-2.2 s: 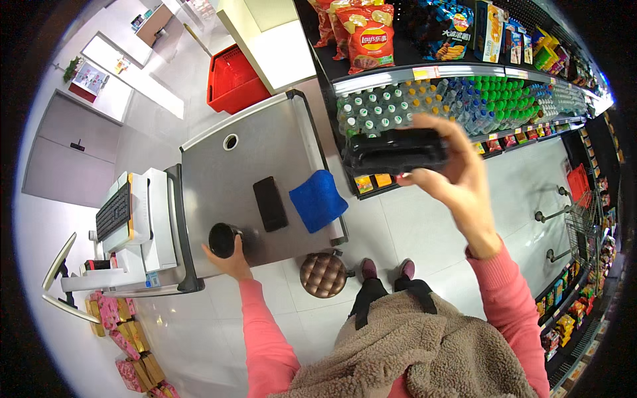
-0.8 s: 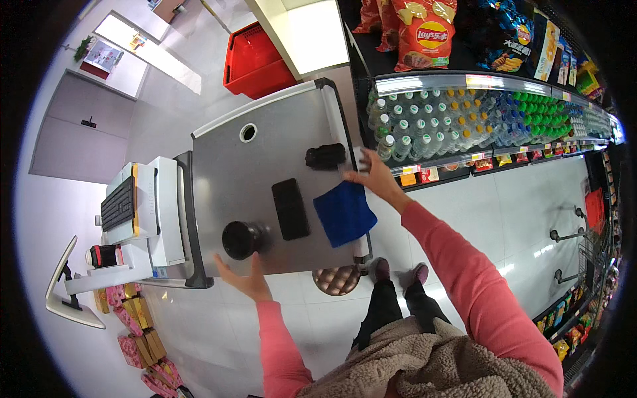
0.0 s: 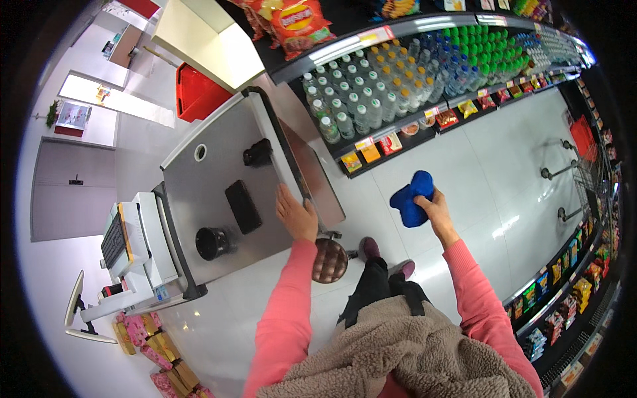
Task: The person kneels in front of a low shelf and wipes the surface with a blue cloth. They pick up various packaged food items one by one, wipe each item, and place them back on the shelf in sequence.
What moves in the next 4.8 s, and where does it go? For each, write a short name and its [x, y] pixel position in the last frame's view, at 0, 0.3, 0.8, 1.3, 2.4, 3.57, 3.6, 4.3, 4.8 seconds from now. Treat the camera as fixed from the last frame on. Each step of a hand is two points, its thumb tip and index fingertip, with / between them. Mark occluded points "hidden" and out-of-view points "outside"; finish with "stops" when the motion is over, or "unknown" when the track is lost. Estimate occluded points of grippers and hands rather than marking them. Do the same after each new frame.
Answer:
blue cloth: [412, 199] [436, 261] [451, 279] [444, 280] [447, 286] [477, 292] [478, 291] [477, 276] [479, 220]
left hand: [306, 200]/[281, 185] [297, 197]/[276, 184] [293, 195]/[274, 182] [292, 196]/[273, 182] [289, 195]/[271, 181] [284, 188]/[267, 176] [284, 188]/[267, 176] [284, 195]/[268, 181] [277, 212]/[261, 196]
right hand: [416, 198]/[415, 188] [442, 259]/[440, 256] [458, 277]/[457, 275] [452, 277]/[450, 276] [455, 284]/[453, 282] [483, 295]/[482, 293] [484, 295]/[482, 293] [486, 278]/[483, 277] [485, 212]/[482, 212]

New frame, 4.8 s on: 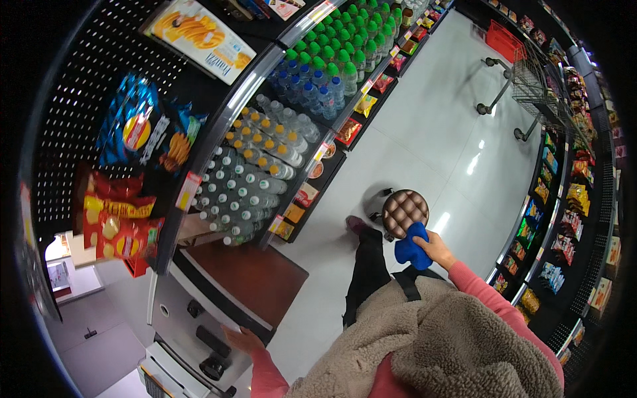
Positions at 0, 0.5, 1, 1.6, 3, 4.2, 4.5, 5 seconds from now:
blue cloth: [413, 247] [419, 222] [425, 180] [414, 165] [402, 145] [373, 129] [368, 128] [388, 143]
brown quilted rolling stool: [405, 213] [405, 213] [405, 213] [407, 213] [410, 206] [401, 197] [401, 189] [400, 187]
left hand: [239, 329]/[221, 326] [274, 277]/[269, 272] [367, 212]/[368, 206] [399, 212]/[386, 202] [410, 199]/[407, 210] [405, 195]/[404, 204] [407, 184]/[405, 192] [362, 152]/[372, 149]
right hand: [415, 238]/[415, 236] [418, 216]/[419, 211] [426, 176]/[428, 175] [414, 160]/[416, 161] [401, 140]/[402, 143] [367, 128]/[367, 126] [364, 127]/[360, 126] [387, 141]/[378, 135]

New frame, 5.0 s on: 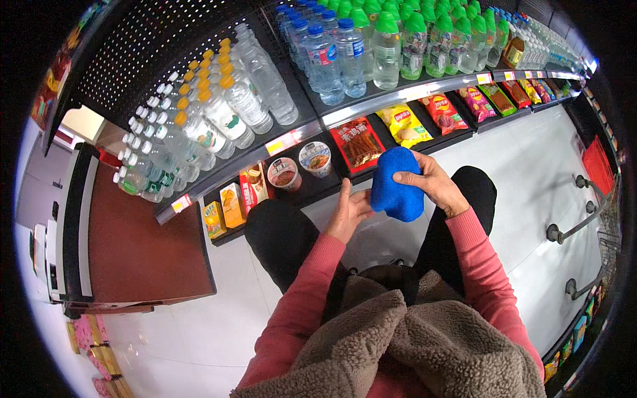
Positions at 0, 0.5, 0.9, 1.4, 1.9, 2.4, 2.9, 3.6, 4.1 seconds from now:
blue cloth: [397, 184] [368, 192] [359, 195] [356, 182] [381, 180] [384, 186] [386, 192] [388, 199] [385, 205]
left hand: [351, 181]/[376, 192] [342, 192]/[345, 178] [327, 186]/[334, 195] [351, 165]/[351, 171] [374, 176]/[371, 167] [377, 178]/[371, 162] [381, 184]/[376, 178] [378, 188]/[370, 183] [364, 195]/[361, 191]
right hand: [395, 177]/[388, 162] [380, 172]/[381, 158] [375, 174]/[376, 163] [385, 167]/[388, 155] [382, 172]/[377, 167] [385, 170]/[379, 175] [389, 174]/[390, 178] [389, 191]/[383, 183] [409, 218]/[405, 202]

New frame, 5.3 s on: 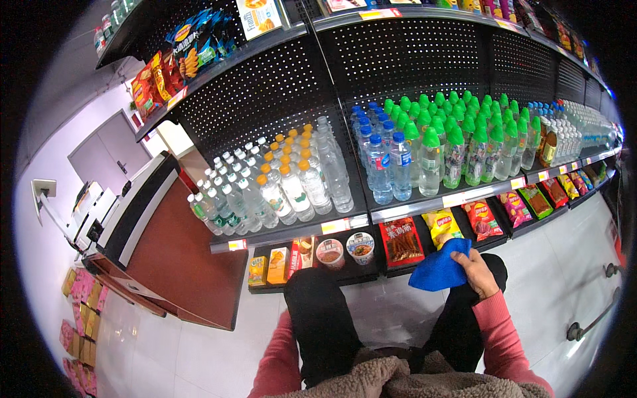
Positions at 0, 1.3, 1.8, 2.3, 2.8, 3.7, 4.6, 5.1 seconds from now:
blue cloth: [441, 267] [430, 268] [427, 259] [429, 257] [422, 246] [402, 235] [386, 275] [391, 266]
blue and white noodle cup: [360, 247] [360, 247] [363, 250] [368, 246] [401, 261] [372, 246] [368, 232] [321, 250]
left hand: [301, 280]/[318, 283] [351, 262]/[347, 247] [364, 264]/[362, 251] [372, 263]/[362, 240] [402, 283]/[400, 236] [386, 251]/[369, 213] [375, 248]/[371, 205] [326, 269]/[326, 237]
right hand: [452, 253]/[447, 254] [445, 252]/[445, 256] [441, 247]/[438, 253] [443, 246]/[439, 254] [424, 262]/[424, 252] [410, 249]/[411, 237] [414, 249]/[394, 248] [399, 253]/[398, 258]

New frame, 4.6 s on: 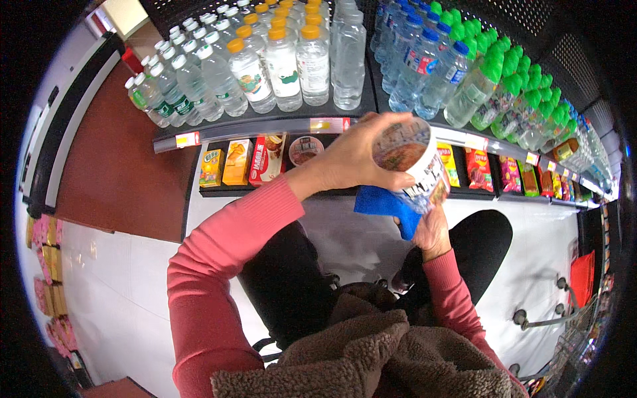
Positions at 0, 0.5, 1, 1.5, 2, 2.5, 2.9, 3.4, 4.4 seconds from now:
blue cloth: [388, 207] [385, 189] [336, 180] [339, 188] [342, 197] [368, 240] [365, 248] [358, 251] [357, 191]
blue and white noodle cup: [410, 162] [314, 165] [306, 152] [330, 139] [345, 153] [354, 151] [351, 152] [345, 151] [345, 151]
pink and red noodle cup: [306, 151] [306, 151] [306, 151] [306, 151] [306, 151] [306, 151] [306, 151] [312, 154] [365, 217]
left hand: [403, 183]/[407, 117] [311, 185]/[314, 139] [296, 191]/[303, 145] [318, 186]/[327, 140] [341, 178]/[338, 140] [352, 171]/[343, 144] [347, 172]/[341, 151] [315, 173]/[307, 147] [356, 228]/[357, 152]
right hand: [429, 185]/[406, 177] [398, 177]/[393, 182] [342, 194]/[344, 183] [342, 159]/[342, 153] [352, 203]/[351, 199] [392, 247]/[390, 245] [388, 258]/[384, 251] [381, 259]/[380, 251] [358, 215]/[353, 202]

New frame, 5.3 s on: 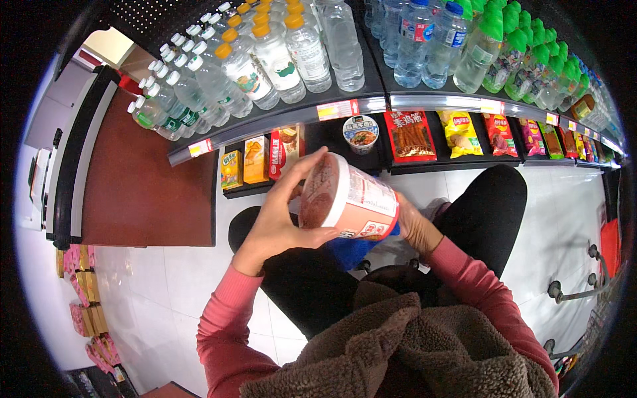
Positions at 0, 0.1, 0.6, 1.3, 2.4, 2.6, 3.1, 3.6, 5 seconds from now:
blue cloth: [354, 249] [356, 233] [346, 159] hidden [378, 217] [381, 221] [377, 224] [373, 223] [358, 133]
pink and red noodle cup: [348, 199] [314, 186] [237, 196] [269, 201] [327, 143] [327, 144] [322, 146] [322, 146] hidden
red and cream chocolate pie box: [286, 149] [286, 149] [286, 149] [286, 149] [286, 149] [286, 149] [283, 150] [284, 153] [305, 236]
left hand: [338, 234]/[322, 150] [313, 221]/[293, 148] [241, 208]/[210, 185] [275, 212]/[246, 189] [334, 155]/[324, 136] [333, 157]/[323, 136] [303, 156]/[277, 145] [302, 167]/[270, 155] [336, 275]/[285, 230]
right hand: [371, 182]/[352, 190] [358, 192]/[343, 200] [351, 172]/[350, 161] [328, 153]/[328, 150] [399, 225]/[387, 213] [403, 226]/[390, 215] [396, 232]/[384, 221] [393, 230]/[380, 219] [374, 174]/[360, 133]

